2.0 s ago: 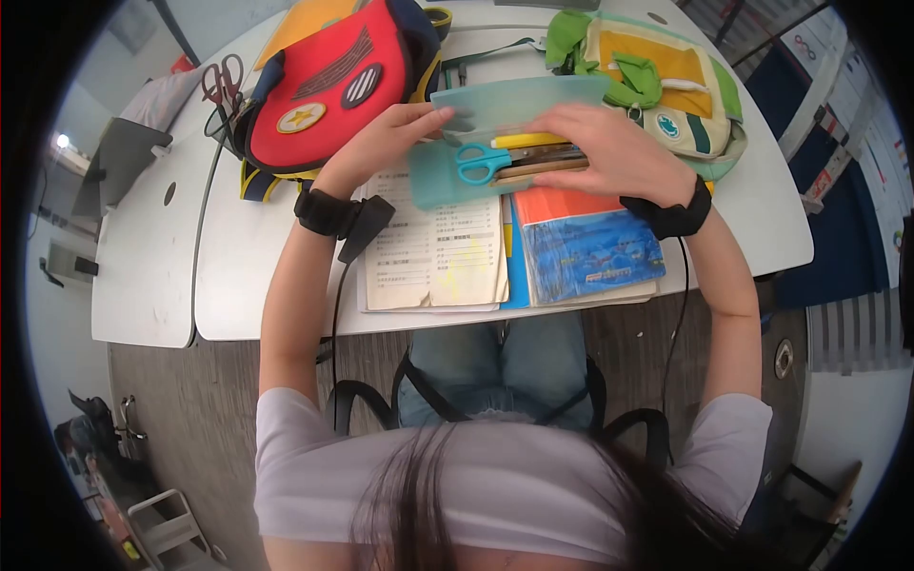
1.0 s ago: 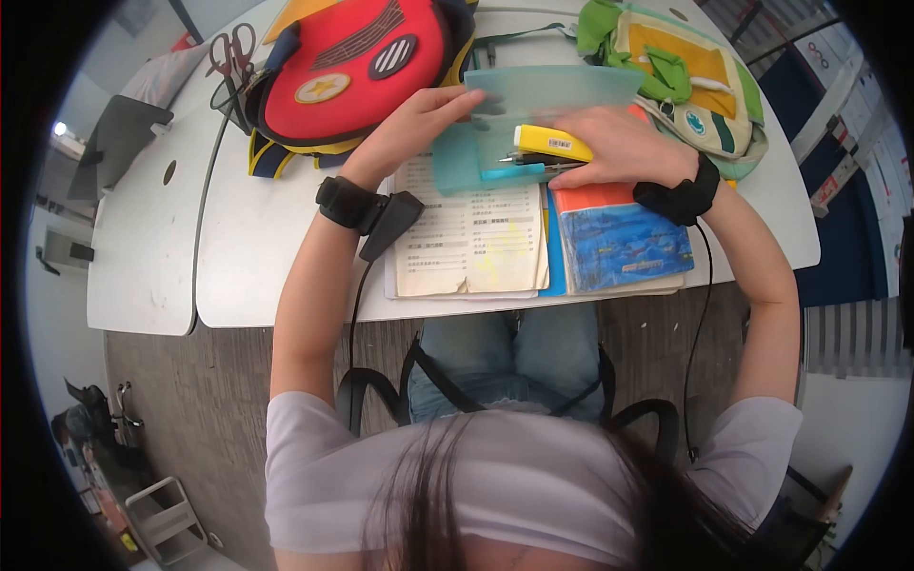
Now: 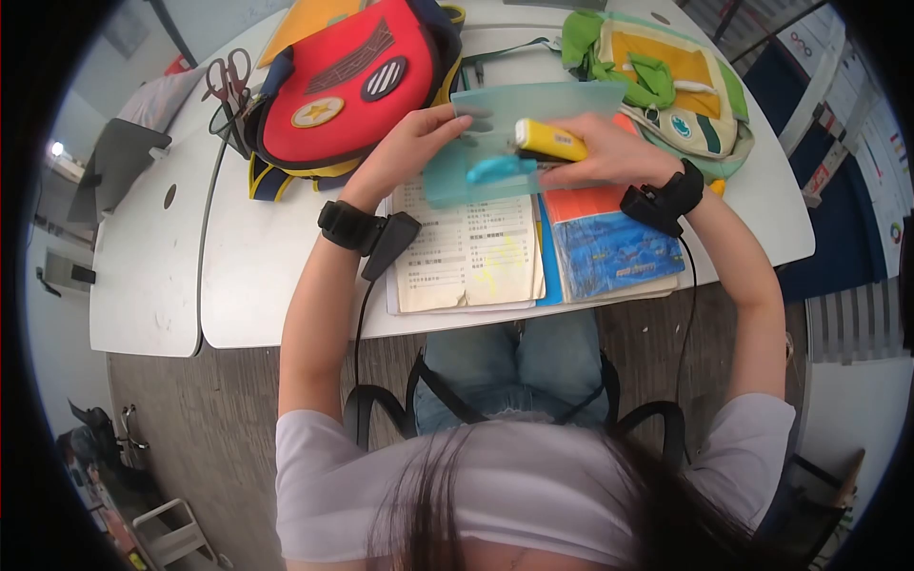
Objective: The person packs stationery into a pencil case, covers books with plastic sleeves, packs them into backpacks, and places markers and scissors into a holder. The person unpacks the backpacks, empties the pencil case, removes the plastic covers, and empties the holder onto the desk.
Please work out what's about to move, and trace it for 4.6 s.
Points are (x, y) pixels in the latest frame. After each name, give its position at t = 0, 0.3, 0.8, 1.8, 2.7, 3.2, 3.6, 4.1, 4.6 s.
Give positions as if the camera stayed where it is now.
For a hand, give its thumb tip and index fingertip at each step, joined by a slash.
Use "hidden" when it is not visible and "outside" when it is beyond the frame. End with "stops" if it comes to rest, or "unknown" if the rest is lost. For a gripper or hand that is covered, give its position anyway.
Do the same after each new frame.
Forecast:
translucent teal pencil case: (523, 146) (529, 145) (524, 154) (526, 141) (565, 39) (526, 35) (507, 43) stops
bunch of yellow stapler, blue scissors and pens: (538, 150) (643, 17) (508, 54) (540, 80) stops
left hand: (470, 121)/(481, 118) (469, 124)/(479, 120) (470, 141)/(481, 133) (464, 123)/(477, 111) (466, 205)/(491, 145) unknown
right hand: (547, 180)/(527, 143) (611, 36)/(610, 32) (524, 80)/(523, 64) (602, 111)/(583, 106) (601, 32)/(607, 49) (558, 28)/(566, 19) (526, 49)/(539, 41) (556, 123)/(561, 117) (566, 129)/(575, 124)

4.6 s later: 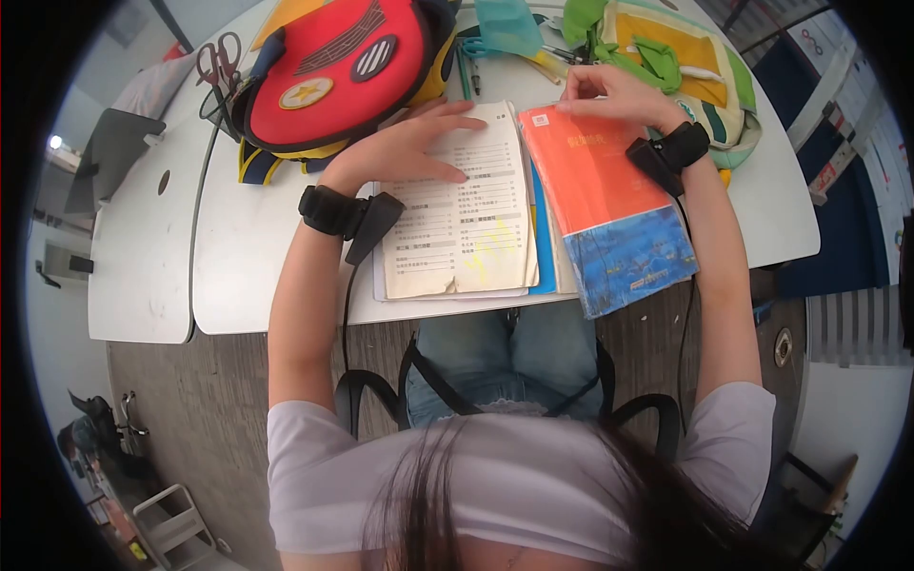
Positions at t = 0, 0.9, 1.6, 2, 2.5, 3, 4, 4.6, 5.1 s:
orange and blue book: (610, 208) (575, 204) (510, 90) (520, 83) (520, 86) (517, 78) (525, 65) (559, 83) (549, 113)
clear plastic book cover: (610, 208) (575, 204) (510, 90) (520, 83) (517, 86) (483, 75) (444, 52) (384, 54) (368, 115)
left hand: (457, 181)/(481, 127) (544, 161)/(538, 155) (449, 69)/(414, 36) (475, 130)/(485, 69) (489, 110)/(488, 65) (500, 109)/(499, 73) (331, 33)/(367, 20) (327, 34)/(360, 23) (357, 47)/(366, 32)
right hand: (565, 110)/(575, 105) (550, 95)/(561, 92) (564, 104)/(536, 87) (568, 100)/(587, 31) (562, 121)/(563, 37) (529, 197)/(526, 69) (640, 53)/(607, 41) (660, 63)/(618, 46) (657, 62)/(611, 43)

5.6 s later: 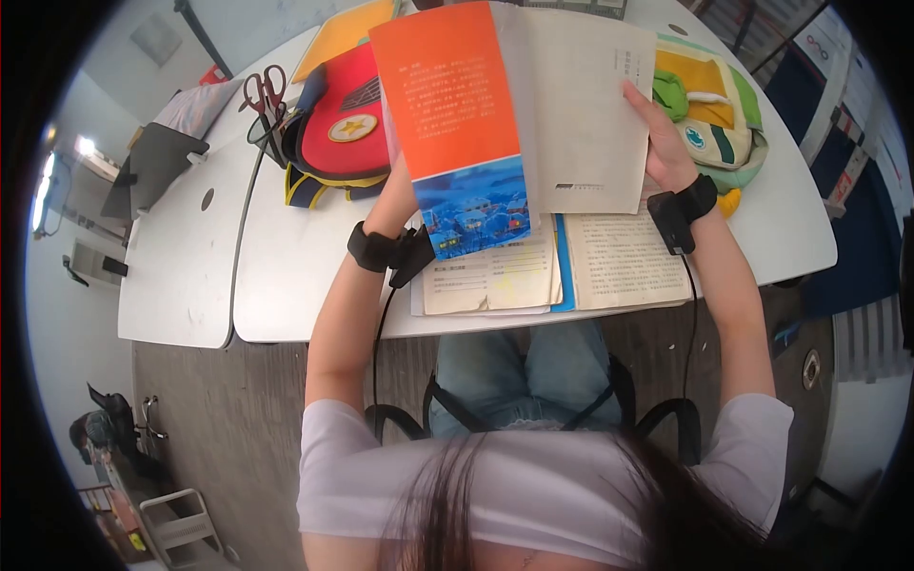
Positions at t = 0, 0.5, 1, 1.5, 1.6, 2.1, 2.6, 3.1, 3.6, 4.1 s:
clear plastic book cover: (391, 143) (386, 165) (390, 163) (390, 164) (390, 165) (389, 166) (390, 165) (652, 115) (683, 82) (678, 71)
right hand: (629, 87)/(603, 80) (626, 86)/(595, 81) (630, 91)/(607, 82) (630, 92)/(615, 86) (630, 93)/(615, 87) (634, 93)/(618, 87) (625, 130)/(614, 124) (648, 91)/(639, 90) (696, 88)/(694, 82) (649, 85)/(644, 58)

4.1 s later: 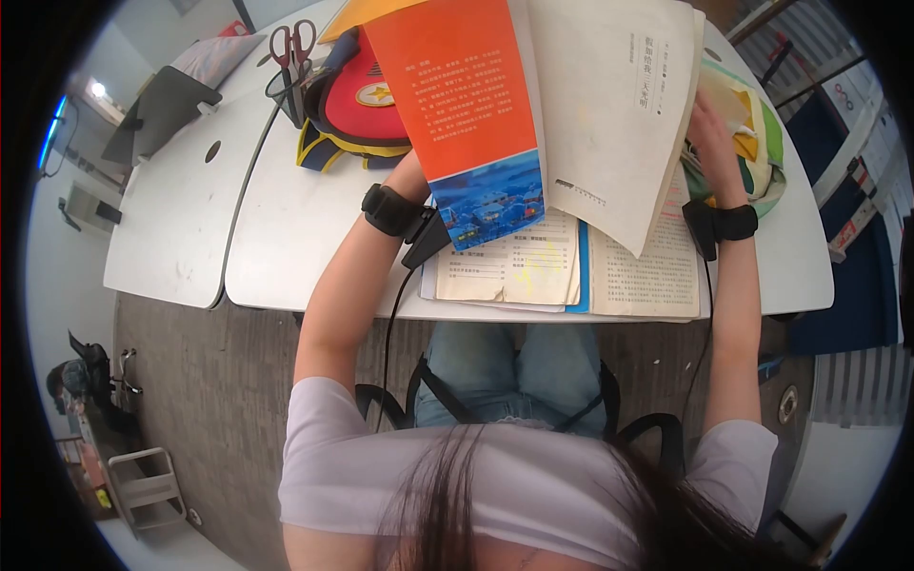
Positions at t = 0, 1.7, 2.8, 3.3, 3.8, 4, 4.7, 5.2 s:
orange and blue book: hidden (574, 127) (585, 110) (619, 101) (623, 91) (611, 94) (622, 98) (622, 98)
clear plastic book cover: (721, 97) (706, 108) stops
coverless book with pink highlighting: (643, 266) (643, 266) (643, 266) (643, 266) (643, 266) (643, 266) (643, 266) (664, 235)
right hand: (689, 104)/(687, 77) (639, 145)/(622, 110) (636, 128)/(612, 117) (643, 124)/(631, 109) (660, 116)/(645, 90) (659, 114)/(659, 85) (640, 164)/(630, 148) (633, 169)/(628, 140)

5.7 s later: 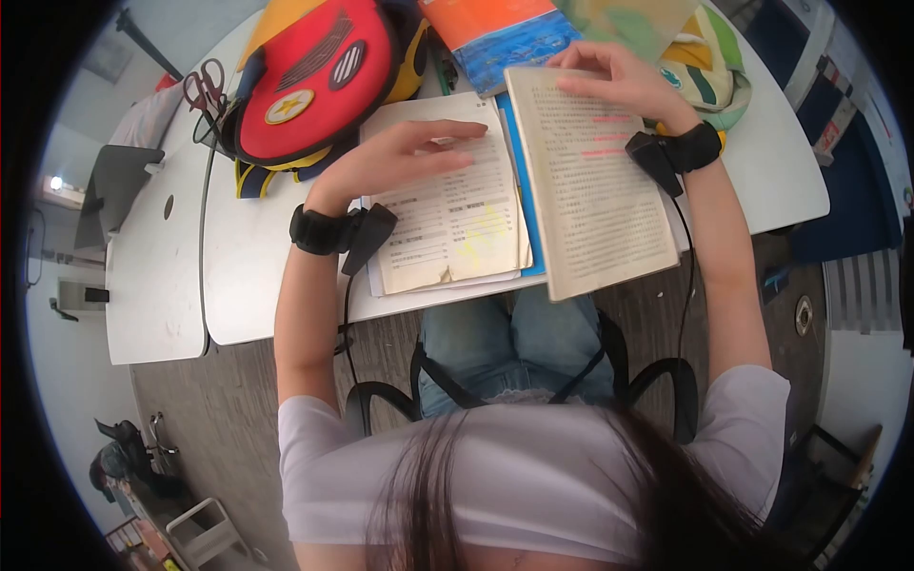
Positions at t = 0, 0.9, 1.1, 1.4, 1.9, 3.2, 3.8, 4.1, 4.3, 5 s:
coverless book with pink highlighting: (590, 178) (449, 29) (430, 20) (408, 41) (445, 54) (450, 28) (530, 57) (729, 143) (617, 43) (465, 48)
clear plastic book cover: hidden hidden hidden hidden (382, 26) (316, 63) (353, 60) (440, 45) (428, 48) (353, 57)
left hand: (470, 164)/(483, 136) (422, 73)/(389, 22) (453, 109)/(445, 32) (497, 131)/(466, 63) (440, 79)/(453, 61) (278, 56)/(292, 45) (295, 53)/(318, 39) (322, 52)/(331, 38) (350, 57)/(336, 37) (439, 86)/(443, 69)
right hand: (563, 86)/(565, 82) (548, 68)/(533, 30) (532, 105)/(519, 25) (500, 148)/(481, 41) (528, 90)/(519, 47) (599, 25)/(576, 13) (655, 50)/(609, 24) (649, 39)/(601, 15) (608, 20)/(568, 4) (564, 53)/(539, 45)

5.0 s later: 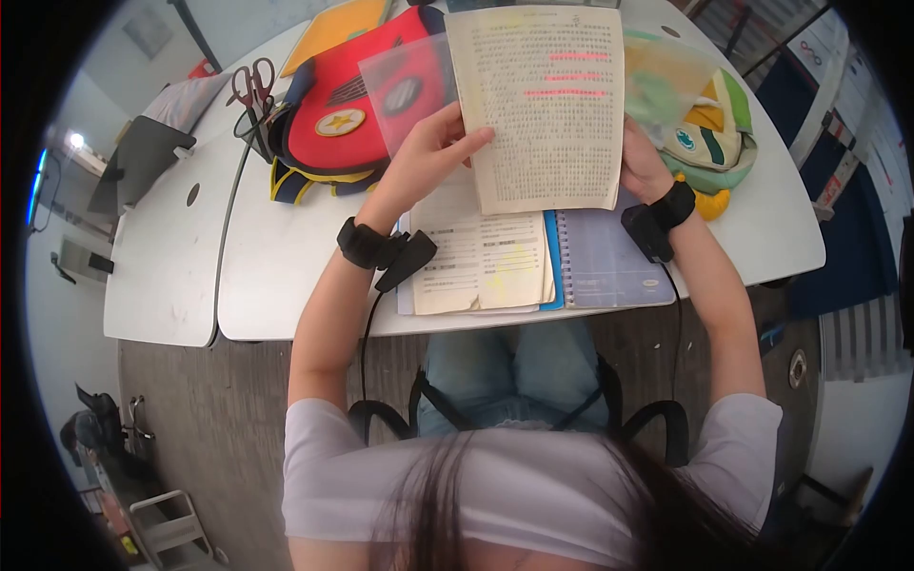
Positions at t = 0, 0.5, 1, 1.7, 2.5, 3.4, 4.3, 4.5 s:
coverless book with pink highlighting: (543, 110) (515, 89) (511, 86) (486, 73) (477, 66) (492, 79) (506, 85) (504, 93)
clear plastic book cover: (414, 89) (380, 96) (382, 94) (570, 61) (631, 51) (635, 53) (633, 70) (633, 70)
left hand: (488, 129)/(490, 113) (464, 107)/(469, 96) (459, 102)/(465, 88) (433, 88)/(443, 76) (419, 84)/(429, 70) (434, 89)/(445, 75) (441, 90)/(457, 77) (446, 100)/(459, 93)
right hand: (595, 112)/(573, 101) (608, 99)/(585, 92) (614, 96)/(599, 91) (616, 92)/(602, 81) (681, 78)/(677, 67) (632, 93)/(633, 51) (605, 115)/(581, 104) (585, 135)/(554, 115)

